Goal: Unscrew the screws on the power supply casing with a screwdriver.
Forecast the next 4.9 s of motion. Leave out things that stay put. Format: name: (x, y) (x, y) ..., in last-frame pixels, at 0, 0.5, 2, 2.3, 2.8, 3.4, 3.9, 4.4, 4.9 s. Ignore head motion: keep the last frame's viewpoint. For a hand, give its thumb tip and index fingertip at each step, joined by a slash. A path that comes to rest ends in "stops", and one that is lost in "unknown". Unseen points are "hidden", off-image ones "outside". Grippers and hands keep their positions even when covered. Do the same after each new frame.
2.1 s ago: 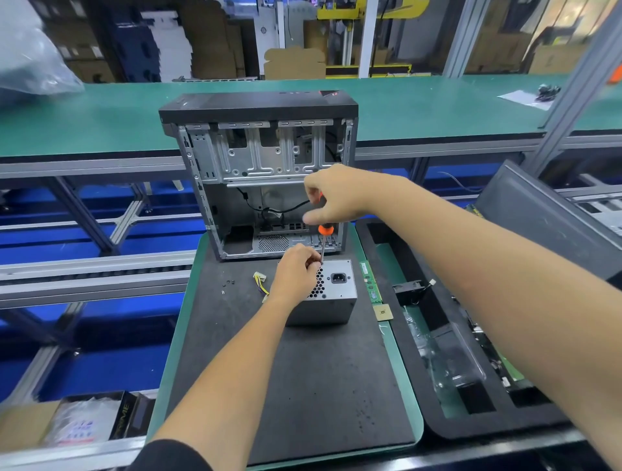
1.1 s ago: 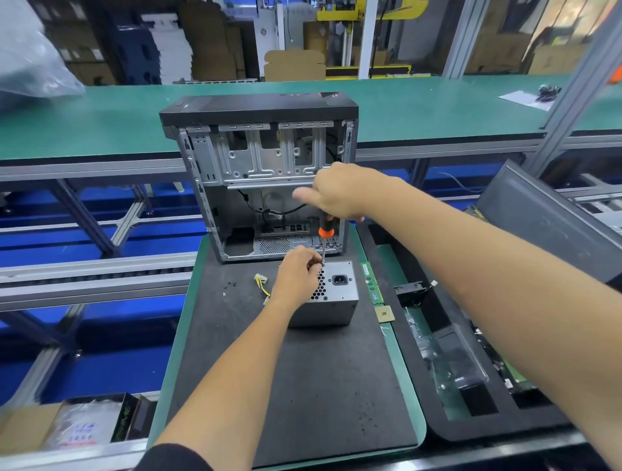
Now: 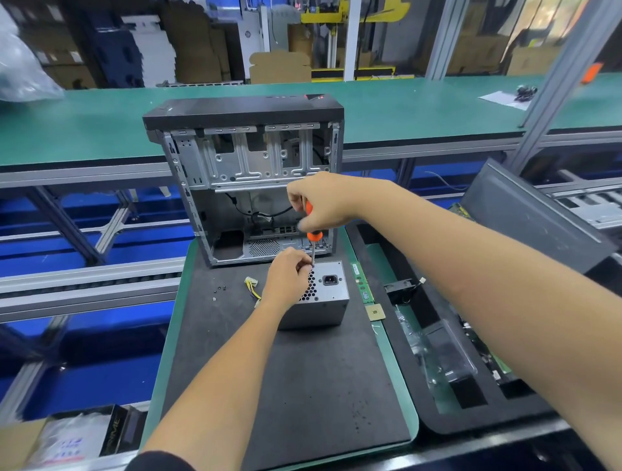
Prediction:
orange and black screwdriver: (314, 234) (321, 232) (319, 233) (316, 233) (316, 234) (322, 238) (326, 239) (322, 238) (320, 241)
right hand: (303, 219)/(303, 209) (298, 203)/(321, 205) (309, 211)/(327, 211) (319, 212)/(307, 212) (325, 222)/(310, 218) (311, 215)/(331, 219) (318, 208)/(335, 216) (318, 220)/(322, 219) (311, 218)/(313, 215)

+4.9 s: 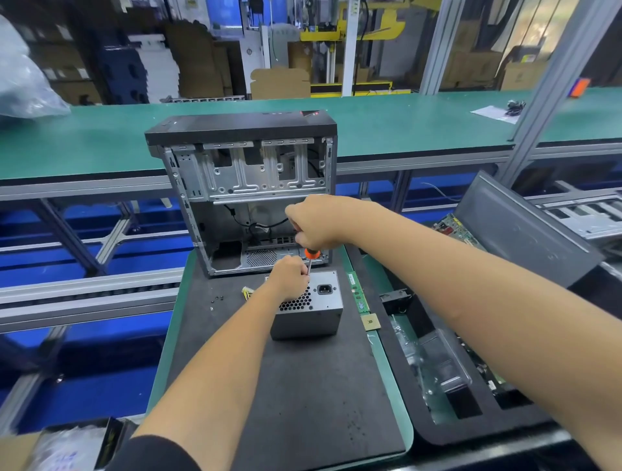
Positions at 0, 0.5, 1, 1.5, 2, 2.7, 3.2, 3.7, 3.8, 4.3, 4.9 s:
orange and black screwdriver: (312, 252) (313, 249) (319, 249) (324, 241) (335, 238) (324, 243) (328, 262) (307, 255) (290, 246) (246, 283) (242, 283)
left hand: (303, 273)/(298, 281) (304, 273)/(302, 277) (305, 273)/(300, 280) (298, 273)/(301, 276) (297, 275)/(304, 278) (299, 274)/(307, 270) (303, 278)/(310, 270) (266, 265)/(276, 267) (235, 269)/(242, 271) (185, 320)/(194, 319) (199, 310)/(207, 310)
right hand: (303, 229)/(306, 226) (316, 238)/(312, 233) (319, 232)/(322, 235) (324, 227)/(328, 225) (335, 221)/(342, 221) (330, 227)/(334, 230) (329, 263)/(339, 269) (319, 264)/(322, 263) (299, 262)/(299, 258) (252, 293)/(254, 284) (250, 294)/(252, 287)

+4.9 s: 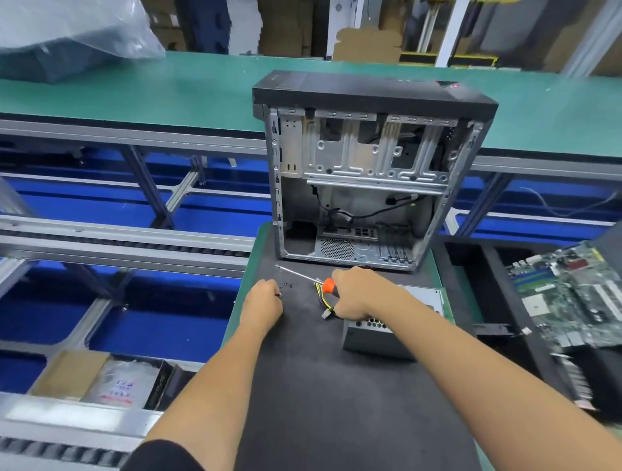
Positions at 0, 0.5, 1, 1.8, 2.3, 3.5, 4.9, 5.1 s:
orange and black screwdriver: (329, 286) (346, 280) (399, 292) (392, 302) (394, 306) (372, 321) (393, 312) (397, 316)
left hand: (270, 295)/(276, 296) (313, 291)/(309, 262) (342, 304)/(342, 290) (362, 326)/(363, 328) (358, 326)/(364, 327) (364, 335)/(365, 339) stops
right hand: (337, 301)/(340, 292) (361, 301)/(360, 292) (414, 305)/(425, 294) (384, 286)/(399, 265) (385, 289)/(403, 273) (347, 311)/(357, 296) (370, 271)/(393, 277) (389, 307)/(385, 288)

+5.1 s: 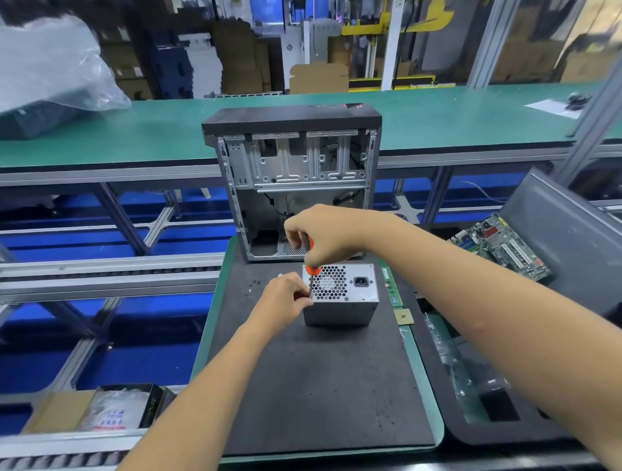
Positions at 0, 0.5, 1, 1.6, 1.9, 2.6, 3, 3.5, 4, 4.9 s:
right hand: (305, 258)/(301, 246) (289, 249)/(298, 237) (293, 231)/(304, 234) (304, 252)/(299, 244) (294, 241)/(305, 237) (284, 230)/(307, 233) (289, 239)/(307, 236) (313, 253)/(303, 242) (293, 240)/(301, 236) (293, 234)/(306, 230)

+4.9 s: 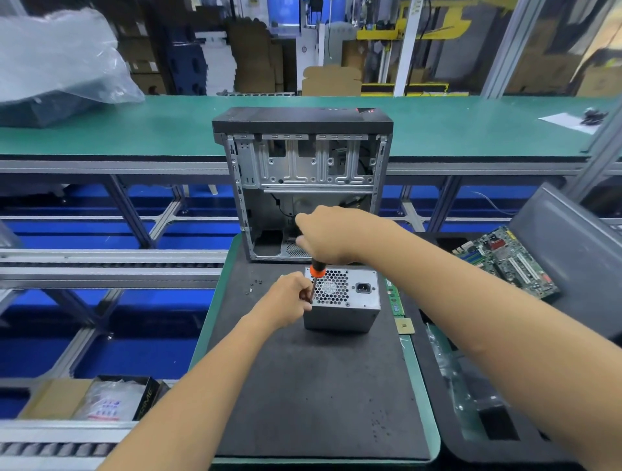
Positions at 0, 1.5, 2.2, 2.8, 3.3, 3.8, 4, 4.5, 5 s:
right hand: (297, 236)/(310, 234) (314, 257)/(310, 245) (296, 254)/(298, 245) (310, 256)/(295, 250) (309, 250)/(300, 243) (310, 258)/(295, 253) (299, 235)/(314, 232) (296, 240)/(311, 239) (314, 261)/(301, 250)

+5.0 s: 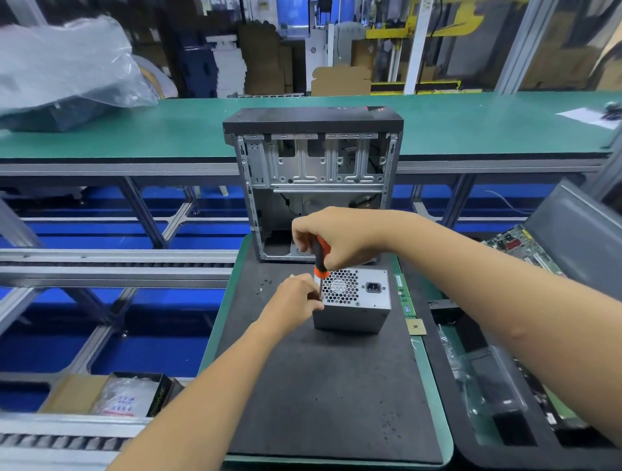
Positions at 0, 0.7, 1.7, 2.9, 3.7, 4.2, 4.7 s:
orange and black screwdriver: (322, 266) (332, 264) (337, 260) (302, 246) (382, 262) (379, 269) (378, 267)
left hand: (320, 302)/(319, 302) (320, 303)/(314, 302) (259, 292)/(264, 291) (258, 266)/(251, 252) (356, 297)/(353, 299) (349, 298)/(356, 303) (357, 301)/(358, 301)
right hand: (324, 260)/(310, 249) (329, 253)/(331, 243) (349, 274)/(351, 266) (311, 254)/(313, 250) (382, 248)/(391, 248) (377, 254)/(387, 254) (377, 253)/(388, 253)

